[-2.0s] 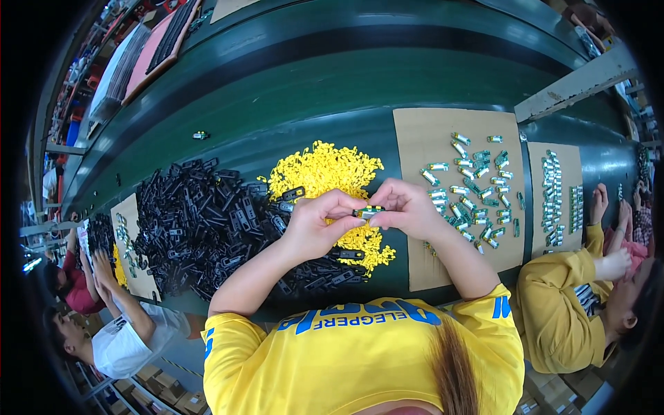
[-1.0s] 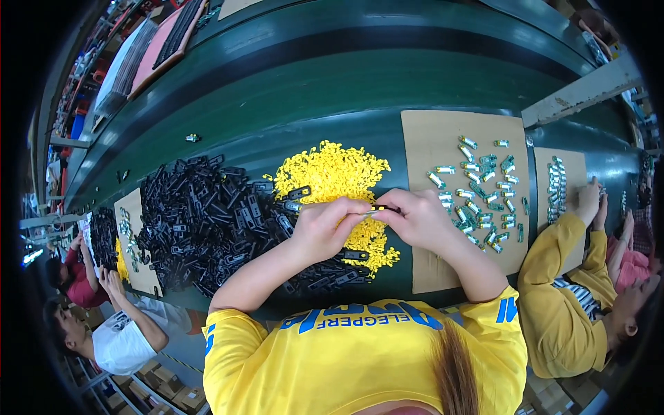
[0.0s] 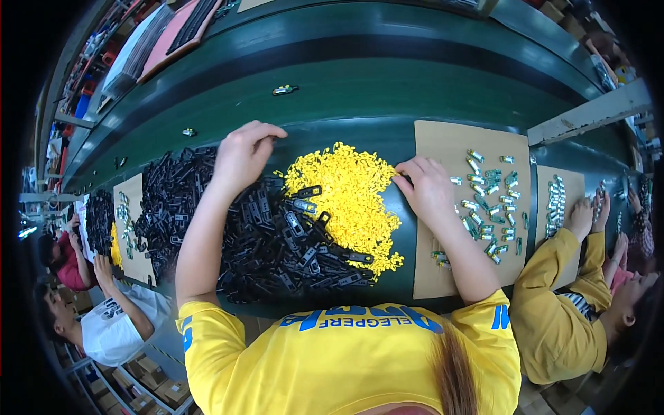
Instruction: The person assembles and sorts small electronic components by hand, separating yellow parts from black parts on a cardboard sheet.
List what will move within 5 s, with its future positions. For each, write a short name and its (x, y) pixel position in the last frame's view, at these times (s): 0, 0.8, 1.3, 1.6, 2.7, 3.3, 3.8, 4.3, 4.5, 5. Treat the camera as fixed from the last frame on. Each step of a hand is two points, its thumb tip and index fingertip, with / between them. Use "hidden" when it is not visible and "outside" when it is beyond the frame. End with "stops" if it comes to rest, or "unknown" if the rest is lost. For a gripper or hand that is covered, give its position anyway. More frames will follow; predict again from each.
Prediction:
black plastic housing: hidden (384, 186) (388, 193) (396, 198) (417, 199) (412, 189) (414, 196) (406, 190) (353, 131) (296, 75)
green circuit board with silver battery: (475, 156) (475, 156) (475, 156) (475, 156) (475, 156) (470, 154) (396, 202) (395, 195) (352, 131) (295, 75)
small yellow plastic button: hidden (398, 187) (398, 197) (392, 201) (388, 202) hidden hidden hidden hidden hidden
left hand: (266, 142)/(276, 137) (355, 200)/(360, 183) (359, 209)/(365, 192) (365, 213)/(369, 199) (376, 218)/(378, 199) (371, 203)/(371, 187) (382, 215)/(384, 199) (373, 204)/(377, 190) (337, 145)/(341, 130) (275, 172)/(281, 161)
right hand: (406, 173)/(406, 168) (406, 193)/(405, 193) (407, 202)/(407, 203) (401, 213)/(400, 210) (402, 204)/(395, 196) (473, 165)/(474, 157) (405, 208)/(403, 200) (390, 204)/(392, 195) (403, 175)/(410, 147) (416, 180)/(414, 172)

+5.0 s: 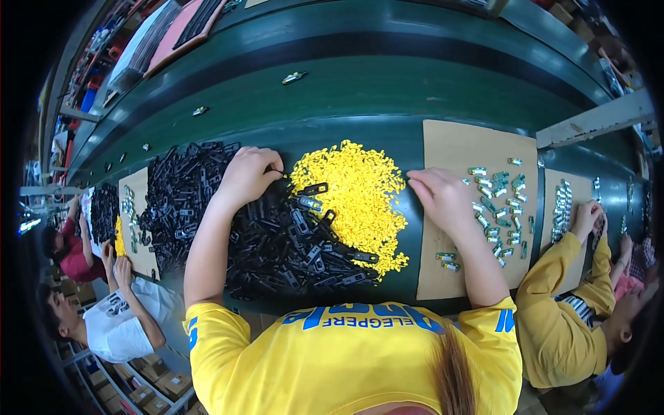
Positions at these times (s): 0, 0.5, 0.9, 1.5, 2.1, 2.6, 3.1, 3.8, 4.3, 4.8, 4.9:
black plastic housing: (282, 174) (367, 178) (389, 190) (402, 197) (406, 201) (412, 195) (408, 202) (407, 205) (341, 133) (376, 175) (361, 161)
green circuit board with silver battery: (461, 183) (461, 183) (461, 183) (461, 183) (461, 183) (462, 170) (393, 200) (392, 206) (346, 133) (371, 181) (371, 162)
small yellow plastic button: hidden (406, 185) (395, 203) (393, 193) (391, 197) hidden hidden hidden hidden hidden hidden
left hand: (277, 170)/(283, 159) (358, 179)/(362, 166) (374, 191)/(379, 177) (382, 204)/(388, 181) (379, 211)/(382, 193) (380, 201)/(383, 185) (383, 209)/(389, 194) (377, 212)/(385, 201) (344, 147)/(345, 131) (356, 189)/(361, 172) (350, 167)/(353, 150)
right hand: (418, 182)/(417, 173) (414, 188)/(410, 182) (406, 207)/(401, 198) (405, 197)/(402, 188) (409, 200)/(407, 189) (466, 176)/(466, 169) (412, 207)/(406, 198) (398, 218)/(396, 204) (403, 178)/(405, 155) (384, 187)/(378, 165) (388, 180)/(385, 152)

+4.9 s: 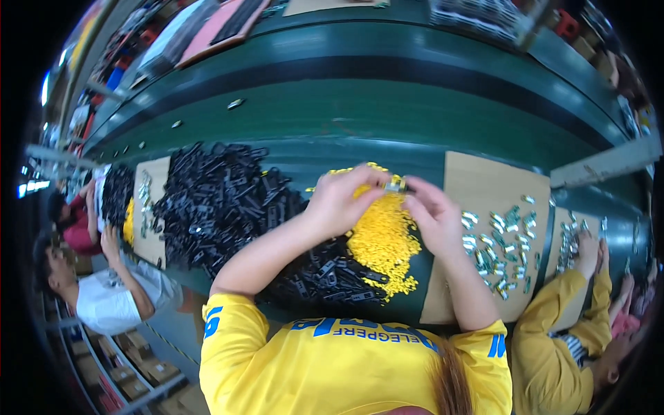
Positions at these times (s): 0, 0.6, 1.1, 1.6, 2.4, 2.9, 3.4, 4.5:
black plastic housing: (395, 187) (255, 117) stops
black plastic housing: hidden (261, 143) (390, 193) (420, 218) (435, 216) (432, 220) (432, 221) (417, 179)
green circuit board with silver battery: hidden hidden hidden hidden (472, 213) (417, 220) (420, 223) (413, 181)
left hand: (373, 189)/(378, 173) (261, 147)/(266, 138) (371, 180)/(377, 175) (387, 223)/(395, 208) (389, 221)/(393, 207) (398, 229)/(402, 214) (394, 228)/(399, 218) (391, 190)/(395, 178)
right hand: (408, 205)/(408, 178) (426, 201)/(423, 187) (426, 214)/(423, 208) (420, 219)/(418, 211) (472, 216)/(473, 208) (423, 228)/(422, 218) (411, 231)/(412, 226) (415, 193)/(412, 173)

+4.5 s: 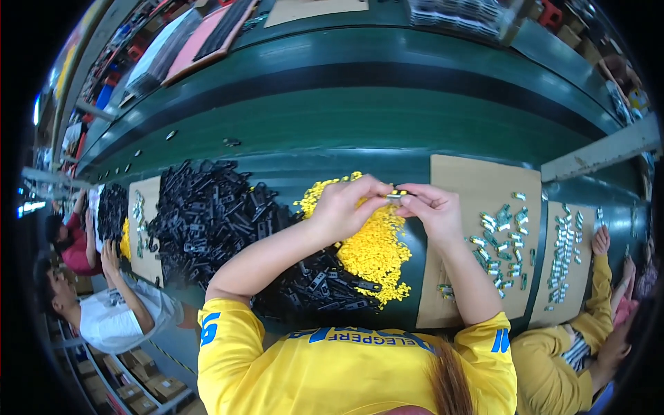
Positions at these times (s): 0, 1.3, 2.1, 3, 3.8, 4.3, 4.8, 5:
black plastic housing: (397, 194) (268, 129) stops
black plastic housing: hidden hidden (374, 209) (391, 216) (390, 223) (393, 222) (423, 236) (420, 235)
green circuit board with silver battery: (396, 194) (268, 128) stops
left hand: (381, 199)/(384, 187) (296, 158)/(293, 154) (372, 203)/(378, 194) (371, 221)/(379, 206) (367, 230)/(376, 216) (362, 230)/(370, 214) (399, 243)/(403, 227) (399, 244)/(404, 228)
right hand: (405, 200)/(401, 180) (390, 184)/(389, 177) (417, 194)/(414, 188) (425, 236)/(411, 214) (425, 223)/(426, 215) (411, 225)/(414, 224) (420, 237)/(419, 227) (418, 239)/(415, 227)

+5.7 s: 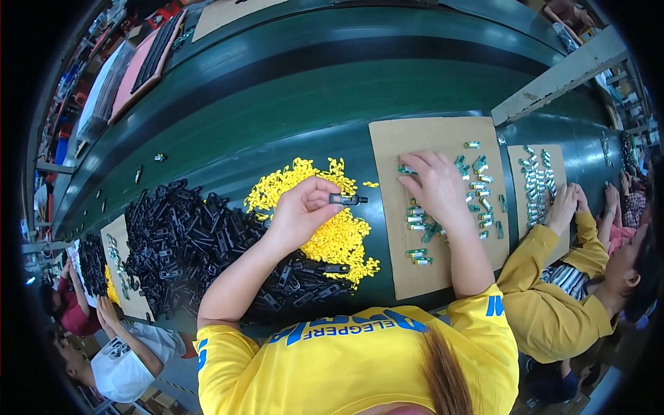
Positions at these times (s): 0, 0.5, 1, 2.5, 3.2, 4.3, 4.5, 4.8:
black plastic housing: (348, 199) (334, 202) (344, 206) (167, 163) stops
black plastic housing: hidden hidden hidden hidden (320, 196) (348, 205) (349, 205) (357, 206)
green circuit board with silver battery: (407, 169) (360, 200) (351, 205) (158, 169) stops
small yellow plastic button: hidden hidden hidden (366, 185) (376, 190) (357, 202) stops
left hand: (336, 209)/(336, 193) (339, 212)/(339, 194) (352, 216)/(351, 198) (222, 179)/(220, 175) (321, 205)/(331, 185) (349, 220)/(353, 196) (348, 221)/(351, 198) (348, 220)/(350, 201)
right hand: (414, 172)/(410, 159) (380, 206)/(375, 192) (369, 212)/(368, 197) (376, 183)/(375, 174) (379, 194)/(373, 187) (369, 203)/(366, 195) stops

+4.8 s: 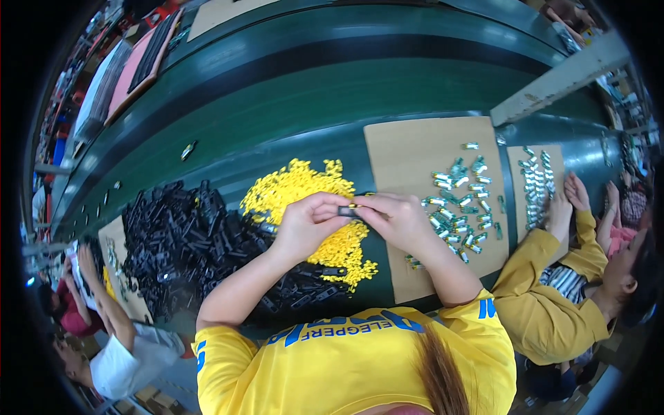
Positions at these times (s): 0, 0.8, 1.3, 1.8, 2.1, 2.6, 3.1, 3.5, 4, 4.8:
black plastic housing: (349, 211) (367, 210) (340, 221) (348, 214) (259, 142) (219, 149) stops
black plastic housing: hidden hidden hidden hidden hidden hidden hidden hidden (321, 197) (348, 210)
green circuit board with silver battery: hidden (385, 209) (340, 221) (347, 214) (258, 141) (217, 149) stops
small yellow plastic button: hidden hidden (367, 196) (367, 196) (367, 196) (369, 193) (370, 191) (369, 183) (343, 208) (351, 204)
left hand: (342, 223)/(344, 204) (334, 219)/(334, 200) (349, 224)/(351, 208) (339, 216)/(345, 205) (269, 148)/(271, 132) (205, 181)/(204, 176) (213, 189)/(204, 192) (223, 198)/(220, 194) (305, 207)/(310, 195) (342, 223)/(341, 201)
right hand: (363, 209)/(360, 199) (381, 208)/(378, 197) (370, 218)/(366, 209) (357, 218)/(357, 205) (374, 182)/(374, 160) (376, 190)/(373, 179) (377, 191)/(379, 185) (378, 185)/(379, 182) (350, 206)/(346, 200) (366, 206)/(359, 199)

